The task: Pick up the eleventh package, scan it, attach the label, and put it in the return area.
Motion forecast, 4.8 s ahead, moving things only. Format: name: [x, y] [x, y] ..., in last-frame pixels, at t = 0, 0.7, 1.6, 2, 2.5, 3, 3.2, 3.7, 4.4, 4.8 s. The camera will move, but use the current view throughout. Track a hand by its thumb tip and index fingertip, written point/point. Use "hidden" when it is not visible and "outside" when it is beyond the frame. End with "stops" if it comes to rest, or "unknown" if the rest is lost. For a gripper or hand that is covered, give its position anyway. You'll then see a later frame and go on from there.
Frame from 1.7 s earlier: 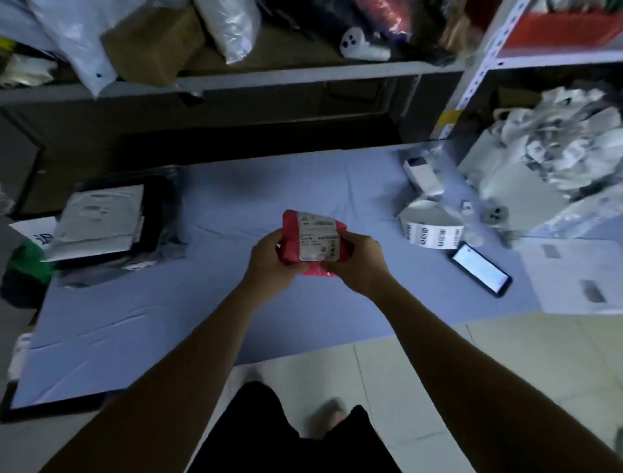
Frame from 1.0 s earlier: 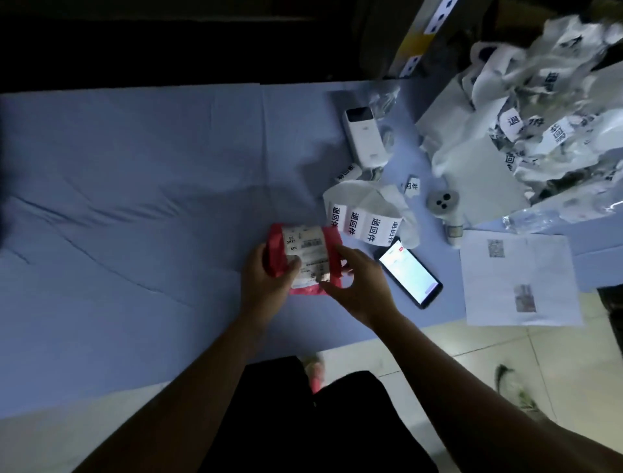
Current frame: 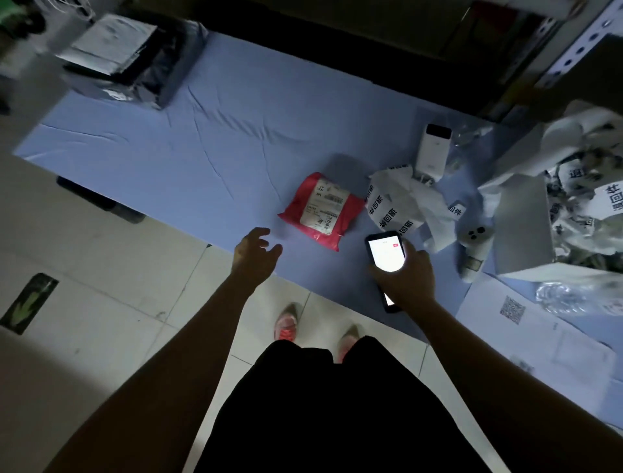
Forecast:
black handheld phone scanner: [389, 269] [385, 252] [401, 267] [412, 287] [420, 292] stops
white strip of return labels: [401, 203] [401, 203] [401, 203] [411, 210] [413, 190] [397, 190] [403, 171] [408, 182] [410, 196] [412, 200]
left hand: [280, 245]/[270, 231] [307, 202]/[305, 206] [304, 193]/[303, 177] [392, 220]/[403, 200] [417, 210]/[415, 202] [400, 162]/[398, 155] [409, 143]/[413, 109] [416, 166]/[417, 154] [416, 187]/[417, 179] [420, 179]/[423, 176]
right hand: [369, 268]/[392, 248] [358, 257]/[385, 218] [375, 269]/[403, 239] [393, 294]/[414, 259] [408, 215]/[414, 200] [407, 203]/[413, 197] [416, 180]/[414, 179] [429, 171]/[419, 172] [424, 184]/[423, 181] [434, 181]/[433, 181]

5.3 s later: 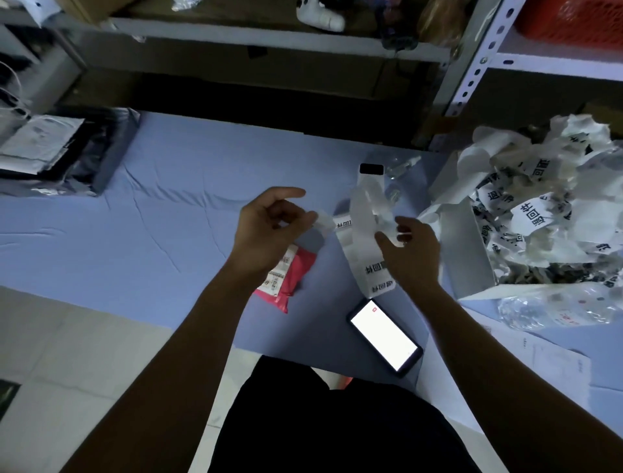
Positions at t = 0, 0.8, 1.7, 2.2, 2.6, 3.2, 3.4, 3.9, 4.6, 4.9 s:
red plastic mailer package: [282, 274] [282, 274] [275, 268] [222, 281] [19, 288] outside outside outside [33, 275] [39, 279]
white return sticker: [329, 222] [271, 247] [277, 258] [223, 269] [5, 274] outside outside outside [27, 266] hidden
left hand: [312, 217]/[305, 195] [264, 249]/[264, 231] [256, 277]/[253, 258] [197, 300]/[197, 280] [5, 320]/outside outside outside outside [14, 274]/[14, 273] outside
right hand: [378, 232]/[392, 223] [279, 252]/[290, 249] [289, 272]/[301, 268] [226, 303]/[232, 282] [18, 304]/[8, 279] outside outside outside [29, 278]/[37, 274] outside

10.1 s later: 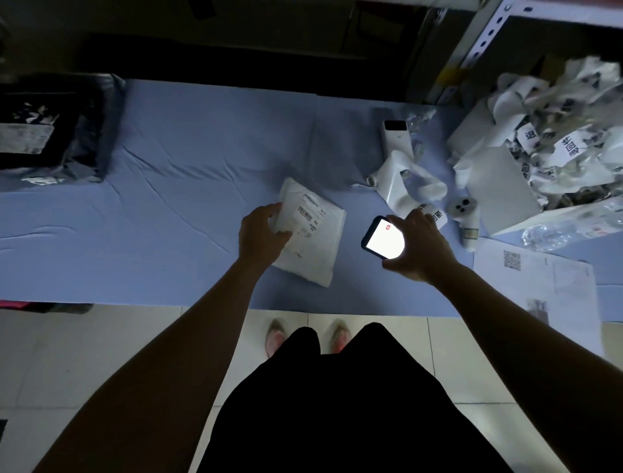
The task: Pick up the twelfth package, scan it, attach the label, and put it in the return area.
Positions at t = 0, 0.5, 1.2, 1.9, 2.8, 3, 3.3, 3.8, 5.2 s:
white padded mailer package: [309, 231] [308, 212] [303, 210] stops
black handheld phone scanner: [396, 246] [402, 241] [407, 260] [442, 269] stops
white strip of return labels: [404, 187] [404, 187] [404, 187] [402, 202] [410, 144] [406, 143] [401, 173] [402, 176] [416, 190]
left hand: [293, 231]/[277, 207] [286, 209]/[280, 190] [281, 214]/[278, 198] [449, 206]/[431, 217] [422, 142]/[413, 95] [424, 145]/[412, 107] [416, 167]/[417, 150] [409, 160]/[409, 160] [393, 137]/[394, 136]
right hand: [381, 265]/[389, 216] [385, 261]/[396, 213] [391, 276]/[409, 233] [432, 245]/[448, 222] [428, 174]/[433, 151] [437, 151]/[428, 151] [425, 158]/[418, 162] [422, 166]/[420, 169] [415, 164]/[425, 147]

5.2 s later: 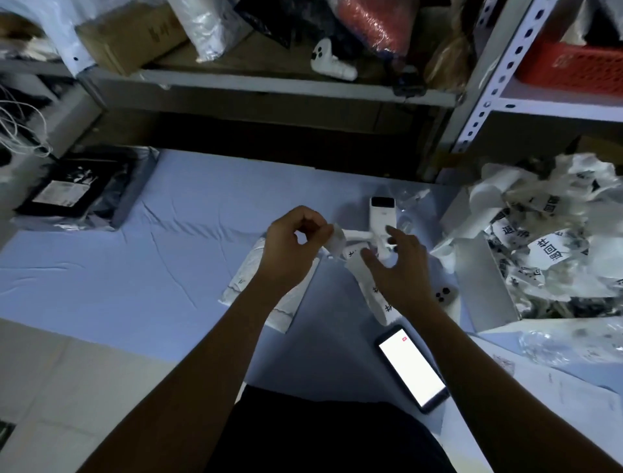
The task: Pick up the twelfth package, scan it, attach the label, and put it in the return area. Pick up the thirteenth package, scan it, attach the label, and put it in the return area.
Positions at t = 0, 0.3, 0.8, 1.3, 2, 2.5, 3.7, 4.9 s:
white padded mailer package: [270, 283] [270, 283] [270, 283] [270, 283] [177, 265] outside outside [68, 260]
white return sticker: [334, 239] [297, 248] [267, 259] [266, 295] [180, 282] outside outside hidden
left hand: [327, 226]/[325, 226] [284, 240]/[287, 231] [259, 257]/[260, 248] [258, 288]/[257, 279] [159, 288]/[145, 254] outside outside outside
right hand: [365, 250]/[383, 232] [307, 249]/[307, 233] [276, 264]/[280, 260] [272, 298]/[282, 294] [184, 291]/[216, 254] outside outside/[12, 259] outside

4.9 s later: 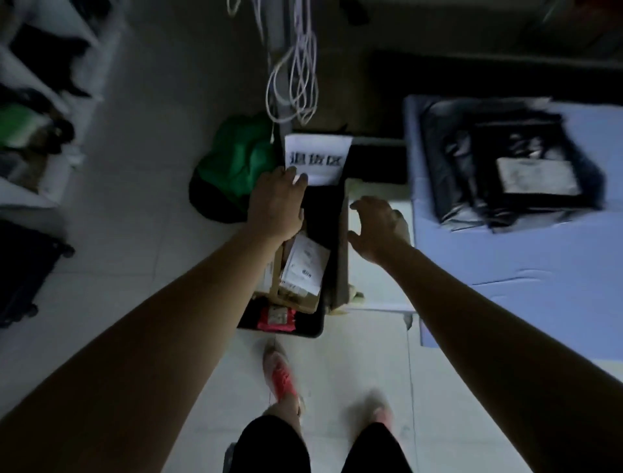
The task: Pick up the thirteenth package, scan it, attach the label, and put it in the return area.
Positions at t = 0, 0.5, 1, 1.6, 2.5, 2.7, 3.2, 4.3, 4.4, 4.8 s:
black mailer package: [528, 164] [528, 164] [527, 161] [532, 157] outside outside outside outside outside outside
left hand: [301, 207]/[302, 175] [538, 237]/[535, 194] [520, 207]/[496, 188] [542, 164]/[521, 165] outside outside outside outside outside outside
right hand: [349, 230]/[352, 209] [620, 258]/[622, 212] [587, 202]/[586, 176] [585, 169]/[585, 174] outside outside outside outside outside outside

